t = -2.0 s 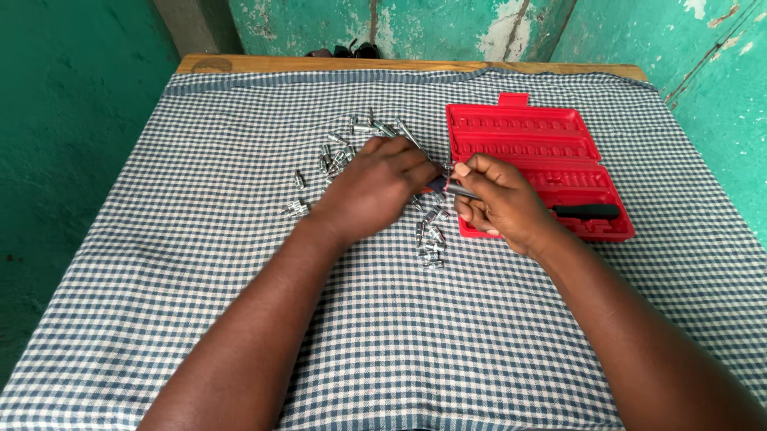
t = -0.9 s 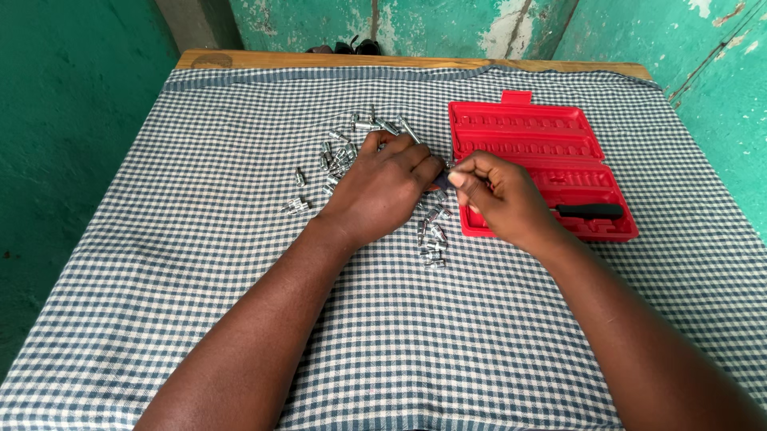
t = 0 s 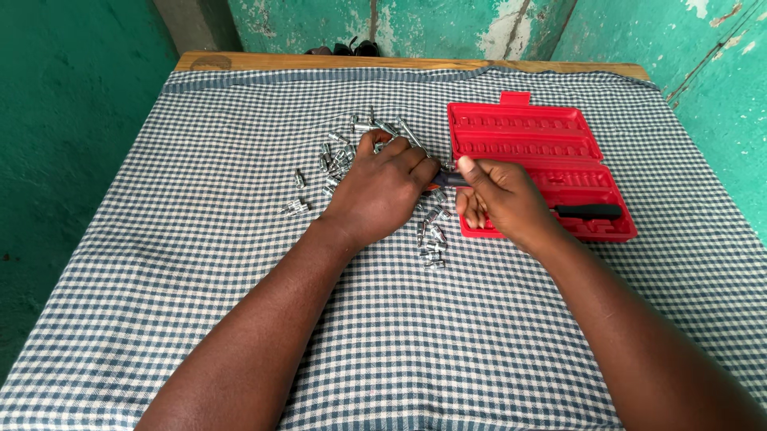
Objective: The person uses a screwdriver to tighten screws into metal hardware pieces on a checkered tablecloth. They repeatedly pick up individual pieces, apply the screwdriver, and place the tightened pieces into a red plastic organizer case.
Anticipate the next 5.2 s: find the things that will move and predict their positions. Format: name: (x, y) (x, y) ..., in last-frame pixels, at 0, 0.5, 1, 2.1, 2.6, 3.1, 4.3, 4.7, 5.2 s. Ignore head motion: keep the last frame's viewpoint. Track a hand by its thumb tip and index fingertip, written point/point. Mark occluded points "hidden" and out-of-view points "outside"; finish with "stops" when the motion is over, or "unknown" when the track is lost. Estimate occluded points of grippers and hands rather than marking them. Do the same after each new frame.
right hand: (464, 173)/(457, 193) (459, 176)/(455, 180) (457, 180)/(452, 169) (470, 170)/(457, 175) (463, 166)/(456, 186) (463, 170)/(452, 176) (463, 168)/(452, 183) (468, 164)/(453, 180) (458, 175)/(452, 170)

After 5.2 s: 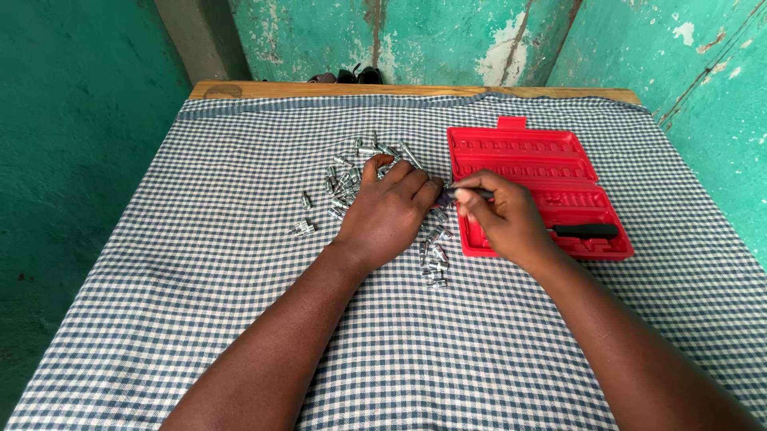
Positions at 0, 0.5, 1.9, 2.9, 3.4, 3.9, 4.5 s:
small dark blue cloth: (443, 196) (442, 196) (437, 195) (437, 191) (428, 180) (434, 189) (435, 195)
left hand: (425, 201)/(435, 184) (428, 201)/(436, 182) (423, 198)/(431, 183) (429, 198)/(438, 184) (428, 200)/(437, 177) (437, 203)/(414, 189) (415, 202)/(430, 184)

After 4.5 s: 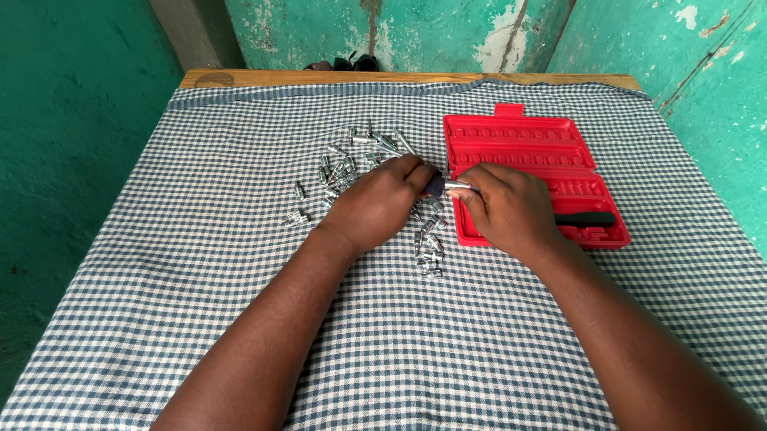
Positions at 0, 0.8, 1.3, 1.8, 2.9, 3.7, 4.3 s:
ratchet wrench with black and red handle: (458, 186) (459, 190) (458, 179) (457, 182) (448, 188) (464, 199) (463, 202)
small dark blue cloth: (434, 184) (436, 186) (406, 149) (439, 150) (432, 167) (445, 174) (445, 183)
left hand: (414, 192)/(429, 173) (418, 195)/(426, 180) (399, 159)/(404, 143) (420, 175)/(442, 131) (429, 178)/(434, 154) (420, 184)/(442, 157) (427, 197)/(447, 174)
right hand: (452, 192)/(464, 186) (455, 195)/(463, 189) (465, 175)/(457, 197) (458, 182)/(447, 199) (449, 196)/(451, 204) (466, 181)/(448, 199) (485, 160)/(457, 189)

